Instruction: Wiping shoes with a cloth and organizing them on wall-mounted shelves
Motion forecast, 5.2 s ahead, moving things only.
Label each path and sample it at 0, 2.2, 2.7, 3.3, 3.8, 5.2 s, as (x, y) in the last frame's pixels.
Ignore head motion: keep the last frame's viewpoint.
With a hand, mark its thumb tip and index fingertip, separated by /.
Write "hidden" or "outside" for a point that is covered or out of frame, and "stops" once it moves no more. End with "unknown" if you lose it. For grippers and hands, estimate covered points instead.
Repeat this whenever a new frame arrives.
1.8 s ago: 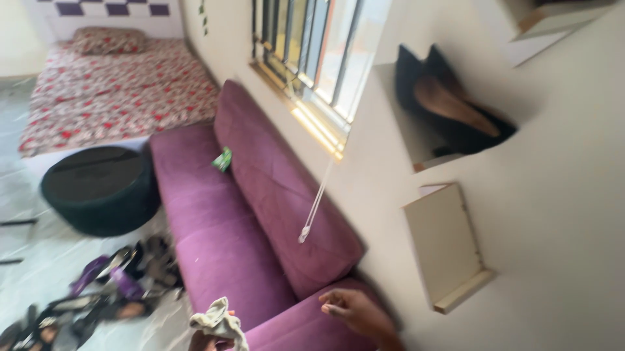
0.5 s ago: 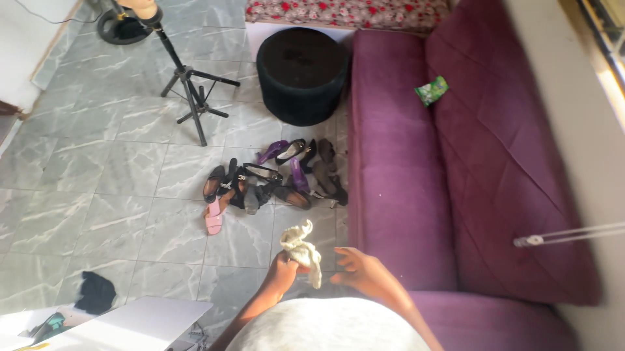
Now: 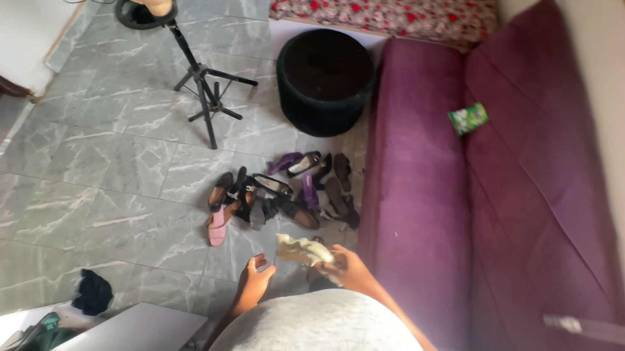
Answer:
cream cloth: (305, 253) hidden (302, 85) (277, 30) (312, 47) (322, 49)
black heeled shoe with gold chain: (323, 169) (335, 128) (295, 52) (285, 18) (284, 24) (306, 32)
left hand: (273, 266)/(264, 258) (297, 154)/(298, 153) (275, 21)/(294, 25) (256, 4)/(286, 13) (284, 20)/(313, 22) (291, 19)/(303, 25)
right hand: (321, 264)/(319, 254) (334, 134)/(334, 140) (287, 88)/(296, 97) (273, 27)/(281, 4) (302, 53)/(316, 31) (299, 43)/(317, 20)

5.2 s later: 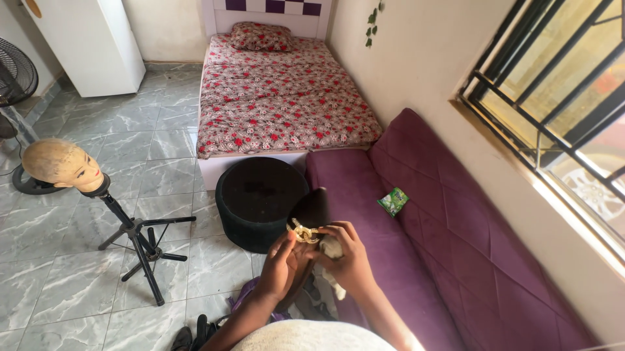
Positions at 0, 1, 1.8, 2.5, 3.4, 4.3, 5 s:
cream cloth: (332, 255) (331, 296) (324, 247) (342, 227) (339, 244) hidden (339, 248)
black heeled shoe with gold chain: (304, 234) (305, 256) (297, 241) (263, 252) (255, 267) (265, 248) (266, 263)
left hand: (292, 234)/(304, 235) (309, 250)/(316, 252) (279, 223)/(322, 223) (299, 231)/(281, 253) (312, 254)/(312, 261) (318, 253)/(320, 253) (318, 248)/(320, 257)
right hand: (308, 254)/(318, 230) (322, 240)/(331, 246) (321, 243)/(313, 231) (330, 231)/(340, 216) (335, 233)/(319, 220) (259, 287)/(245, 280) (328, 220)/(327, 217)

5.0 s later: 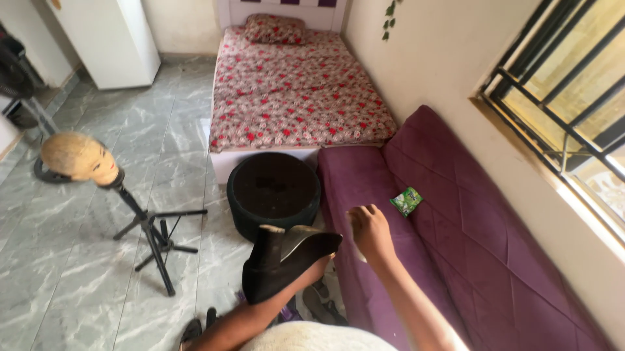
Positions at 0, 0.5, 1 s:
cream cloth: (357, 244) (369, 233) (318, 228)
black heeled shoe with gold chain: (283, 256) (276, 237) (295, 216)
left hand: (336, 244)/(337, 252) (321, 220)/(322, 239) (279, 193)/(290, 191)
right hand: (347, 215)/(346, 213) (362, 219)/(368, 210) (318, 234)/(317, 235)

